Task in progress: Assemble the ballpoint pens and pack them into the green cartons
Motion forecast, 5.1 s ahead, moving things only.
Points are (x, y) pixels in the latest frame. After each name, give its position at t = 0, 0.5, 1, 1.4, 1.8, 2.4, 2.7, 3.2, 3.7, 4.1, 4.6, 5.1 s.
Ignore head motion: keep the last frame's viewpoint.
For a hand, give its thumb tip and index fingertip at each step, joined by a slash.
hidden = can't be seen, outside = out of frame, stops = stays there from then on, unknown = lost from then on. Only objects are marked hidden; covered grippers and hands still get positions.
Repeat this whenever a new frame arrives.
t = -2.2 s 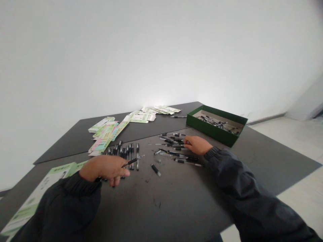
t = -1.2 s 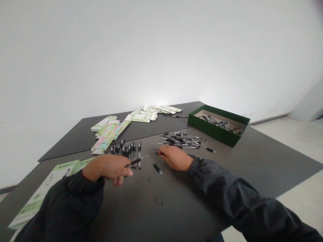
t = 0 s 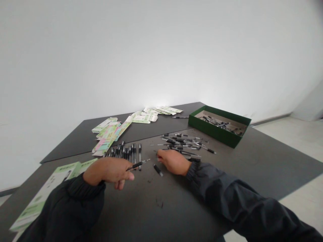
clear pen cap: hidden hidden hidden hidden (164, 165) (163, 164) (164, 149) (161, 165) (163, 166) (163, 165) (163, 165) (161, 161)
left hand: (135, 176)/(123, 187) (135, 178)/(128, 186) (136, 178)/(125, 188) (135, 179)/(126, 189) (136, 179)/(122, 191) (134, 179)/(125, 191) (133, 179)/(118, 195) (133, 179)/(120, 191) (134, 178)/(128, 186) (134, 180)/(125, 189) (134, 182)/(126, 191) (133, 182)/(123, 191)
right hand: (161, 158)/(162, 158) (167, 159)/(166, 157) (161, 162)/(163, 160) (163, 164)/(164, 161) (166, 165)/(164, 164) (165, 161)/(165, 161) (165, 160)/(164, 161) (164, 161)/(165, 160) (166, 167)/(167, 166) (167, 167)/(163, 164) (167, 166)/(165, 164) (167, 161)/(165, 159)

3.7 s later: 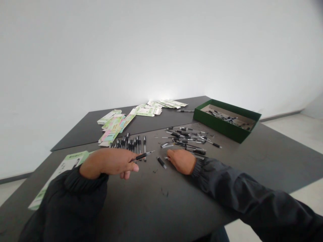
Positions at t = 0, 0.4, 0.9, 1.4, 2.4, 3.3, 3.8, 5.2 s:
clear pen cap: (167, 158) (167, 157) (166, 157) (165, 153) (164, 152) (166, 151) (169, 128) (172, 146)
left hand: (139, 168)/(133, 175) (139, 170)/(131, 178) (139, 172)/(131, 180) (138, 172)/(129, 180) (139, 172)/(138, 174) (138, 173)/(141, 168) (140, 174)/(138, 175) (140, 174)/(146, 163)
right hand: (169, 159)/(170, 158) (171, 159)/(167, 156) (171, 158)/(169, 156) (171, 153)/(170, 152) (171, 153)/(168, 151) (171, 153)/(169, 150) (174, 131)/(169, 127) (173, 156)/(173, 157)

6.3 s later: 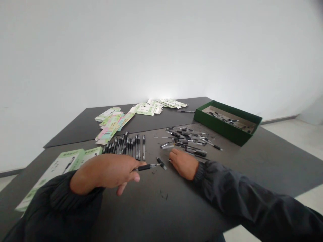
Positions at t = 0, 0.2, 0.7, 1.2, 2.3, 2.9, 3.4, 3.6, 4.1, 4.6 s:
clear pen cap: (169, 160) (170, 160) (169, 160) (170, 160) (170, 158) (172, 149) (173, 141) (172, 150) (170, 159) (171, 153)
left hand: (141, 177)/(147, 166) (141, 177)/(146, 165) (143, 179)/(146, 174) (142, 177)/(141, 179) (142, 177)/(143, 174) (143, 177)/(140, 181) (143, 179)/(143, 179) (143, 180)/(145, 178) (145, 181)/(146, 179) (142, 175)/(148, 163)
right hand: (171, 159)/(172, 160) (172, 161)/(172, 161) (173, 161)/(168, 160) (178, 160)/(173, 159) (175, 159)/(172, 158) (174, 152)/(172, 152) (173, 153)/(172, 150) (172, 157)/(173, 156) stops

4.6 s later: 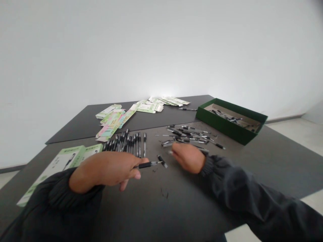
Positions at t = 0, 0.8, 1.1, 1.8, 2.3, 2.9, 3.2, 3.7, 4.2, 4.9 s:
uncapped black-grip ballpoint pen: (143, 165) (143, 170) (143, 171) (143, 175) (144, 173) (144, 172) (143, 176) (145, 173) (145, 176) (150, 179)
clear pen cap: (171, 153) (171, 162) (172, 151) (172, 157) (174, 142) (173, 147) hidden hidden hidden (177, 145)
left hand: (140, 176)/(147, 163) (135, 180)/(150, 165) (134, 180)/(150, 168) (141, 182)/(148, 170) (142, 182)/(149, 172) (142, 183)/(147, 173) (143, 184)/(148, 174) (142, 182)/(147, 173) (144, 182)/(150, 172) (146, 188)/(153, 181)
right hand: (172, 155)/(174, 156) (173, 164)/(173, 162) (176, 154)/(174, 154) (176, 152)/(174, 153) (174, 152)/(171, 154) (174, 153)/(172, 154) (174, 152)/(170, 153) (171, 151)/(171, 149) (174, 150)/(175, 149) (178, 141)/(176, 142)

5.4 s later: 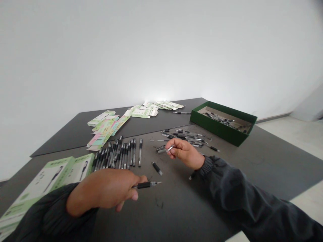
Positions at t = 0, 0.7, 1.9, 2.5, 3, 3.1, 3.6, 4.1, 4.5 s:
uncapped black-grip ballpoint pen: (142, 186) (144, 188) (143, 190) (142, 188) (138, 177) (138, 174) (139, 174) stops
clear pen cap: (170, 149) hidden (173, 147) (164, 150) (164, 151) (163, 151) (168, 122) hidden hidden
left hand: (136, 195)/(144, 186) (140, 198)/(144, 193) (141, 197)/(141, 196) (140, 197)/(140, 193) (136, 188)/(140, 180) (135, 184)/(141, 176) (134, 184)/(140, 176) (135, 185)/(139, 181) (134, 184)/(140, 180)
right hand: (170, 152)/(167, 149) (168, 156)/(170, 157) (173, 142)/(176, 154) (168, 152)/(163, 148) (166, 152)/(162, 152) (165, 151)/(162, 150) (169, 122)/(166, 120) (181, 149)/(179, 147) (176, 152)/(171, 148)

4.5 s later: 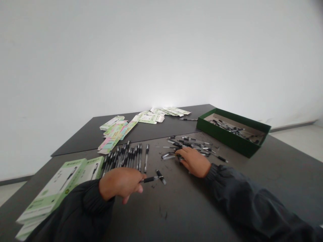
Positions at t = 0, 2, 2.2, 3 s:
left hand: (140, 189)/(146, 185) (139, 189)/(140, 189) (139, 189)/(139, 190) (139, 189)/(137, 193)
right hand: (182, 160)/(177, 156) (222, 134)/(220, 132) (220, 133)/(218, 132) unknown

